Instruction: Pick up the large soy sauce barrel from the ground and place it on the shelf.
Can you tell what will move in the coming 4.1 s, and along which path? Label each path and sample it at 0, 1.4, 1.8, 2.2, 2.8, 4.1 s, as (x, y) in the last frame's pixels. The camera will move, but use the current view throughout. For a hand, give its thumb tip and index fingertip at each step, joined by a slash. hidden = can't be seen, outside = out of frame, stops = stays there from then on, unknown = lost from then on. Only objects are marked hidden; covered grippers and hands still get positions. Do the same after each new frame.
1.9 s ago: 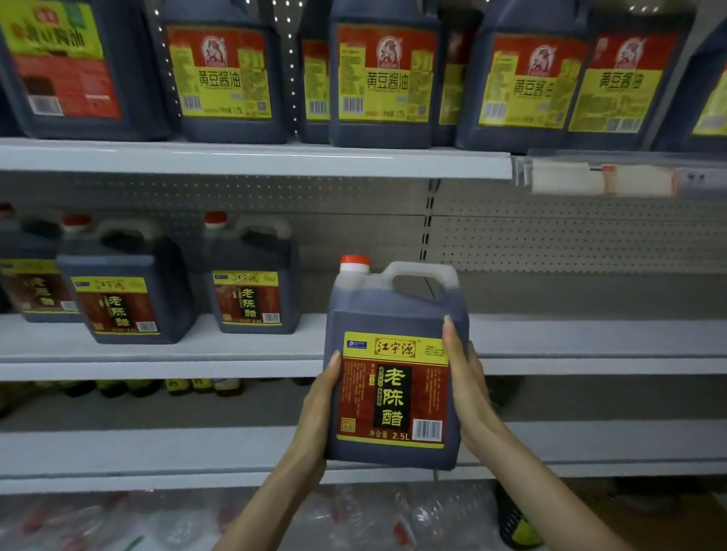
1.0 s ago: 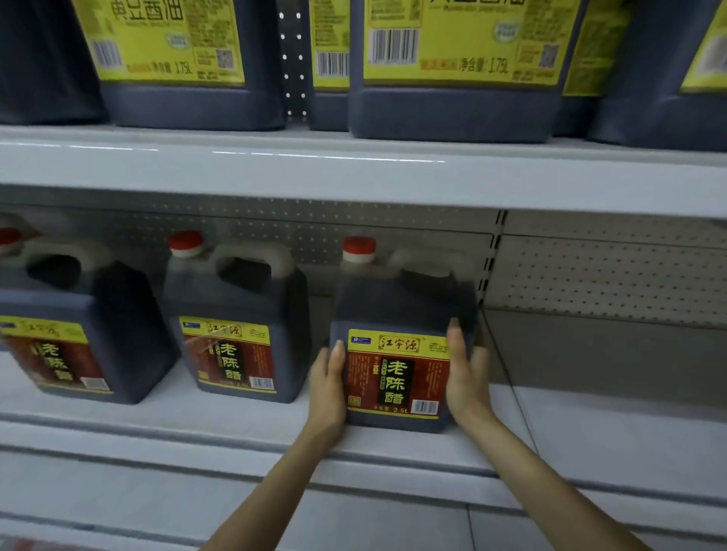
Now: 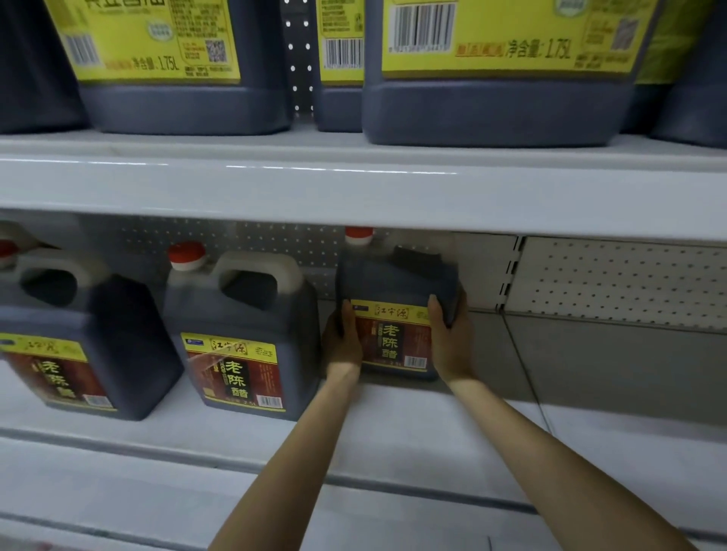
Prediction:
left hand: (345, 302)/(354, 308) (657, 530)/(607, 390) unknown
right hand: (430, 292)/(439, 279) outside unknown

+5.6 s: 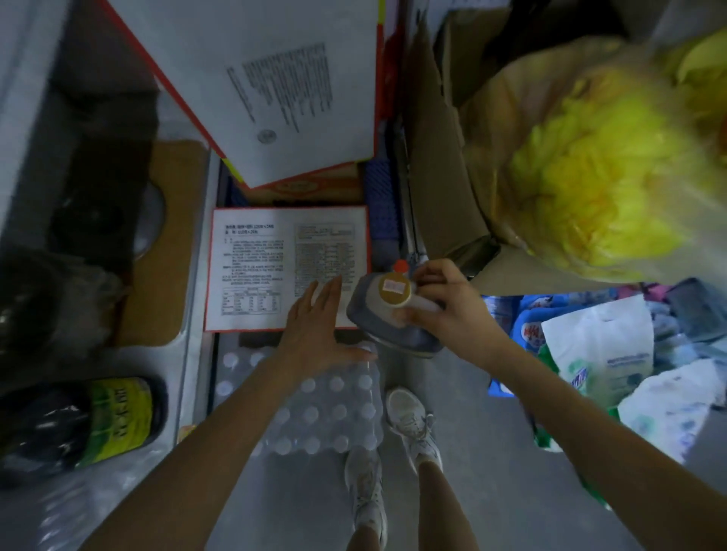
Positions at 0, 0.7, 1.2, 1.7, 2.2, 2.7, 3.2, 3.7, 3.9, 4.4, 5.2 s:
gold-capped jug with green-yellow label: (395, 312) (350, 130) hidden hidden hidden hidden hidden hidden hidden hidden hidden
left hand: (382, 353)/(338, 272) (309, 290)/(289, 195) unknown

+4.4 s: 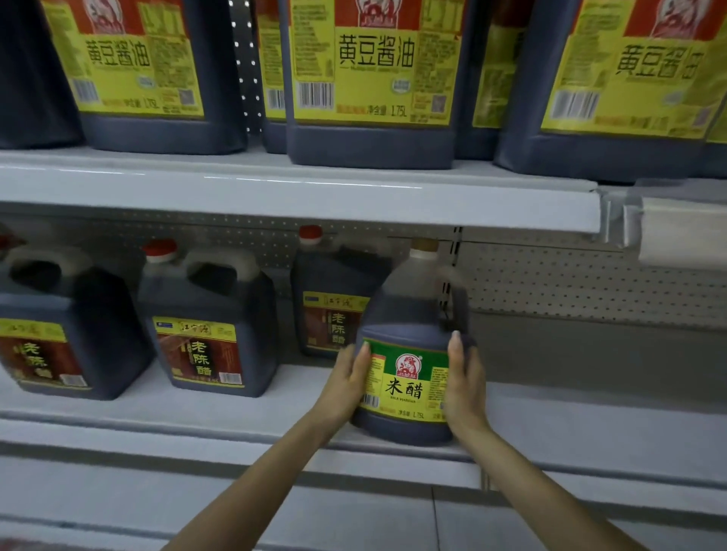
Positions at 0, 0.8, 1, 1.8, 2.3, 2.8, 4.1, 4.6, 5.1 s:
left hand: (367, 348)/(375, 351) (375, 351)/(374, 341) (370, 367)/(342, 336) (475, 524)/(429, 403) outside outside outside unknown
right hand: (452, 338)/(440, 356) (442, 339)/(430, 354) (446, 348)/(435, 348) outside unknown

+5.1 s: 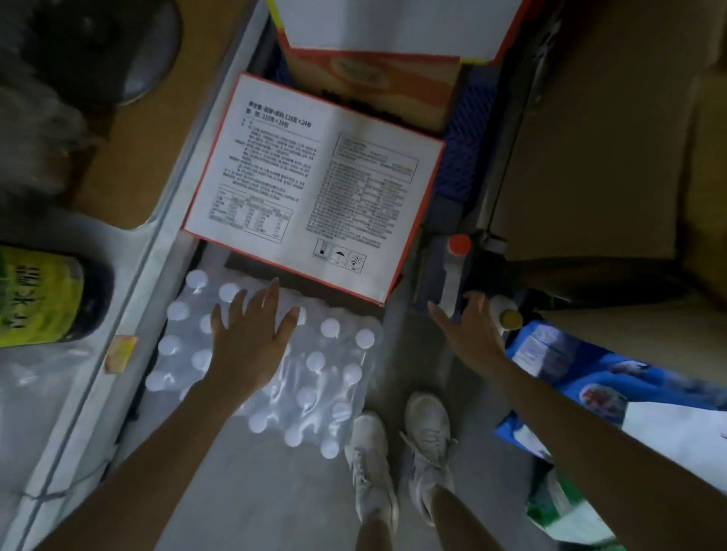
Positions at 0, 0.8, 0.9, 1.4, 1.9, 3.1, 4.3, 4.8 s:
red-capped dark jug with red label: (446, 276) (433, 295) (432, 305) (456, 300) hidden hidden hidden hidden
left hand: (299, 306)/(276, 284) (297, 324)/(275, 326) (291, 319)/(268, 316) (161, 380)/(65, 243) unknown
right hand: (429, 305)/(463, 300) (439, 300)/(450, 308) (439, 307)/(451, 317) (488, 316)/(517, 311) unknown

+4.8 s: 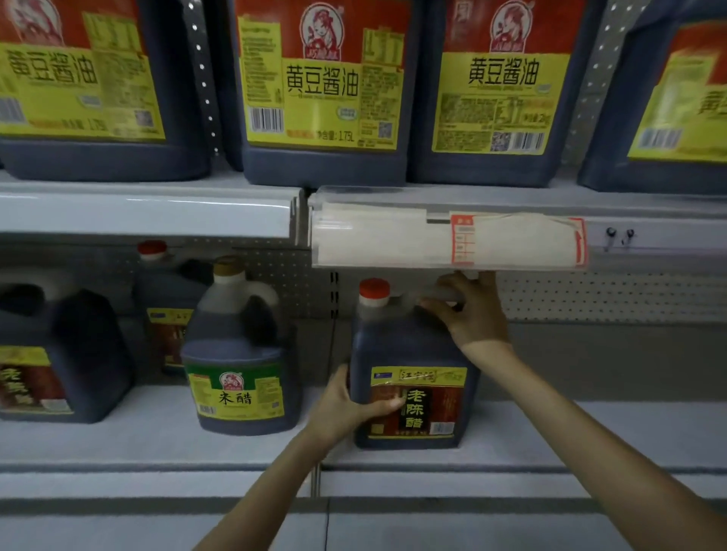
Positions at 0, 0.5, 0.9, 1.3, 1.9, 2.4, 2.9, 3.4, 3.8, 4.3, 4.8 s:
red-capped dark jug with red label: (413, 369) (389, 342) (386, 337) (382, 332) (388, 338) stops
left hand: (405, 406)/(372, 373) (387, 367)/(367, 359) unknown
right hand: (421, 297)/(437, 285) (398, 270)/(405, 271) unknown

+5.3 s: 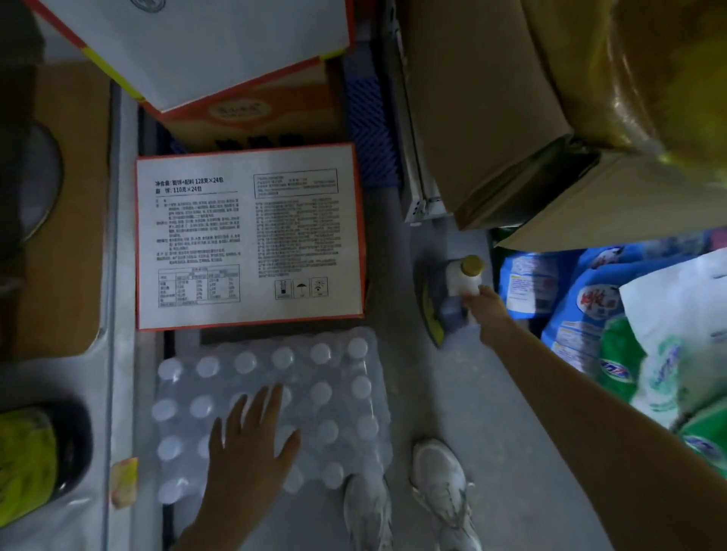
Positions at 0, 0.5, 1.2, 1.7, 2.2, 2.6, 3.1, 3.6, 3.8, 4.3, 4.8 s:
left hand: (304, 423)/(280, 411) (300, 478)/(256, 368) unknown
right hand: (459, 291)/(463, 297) (442, 317)/(466, 287) unknown

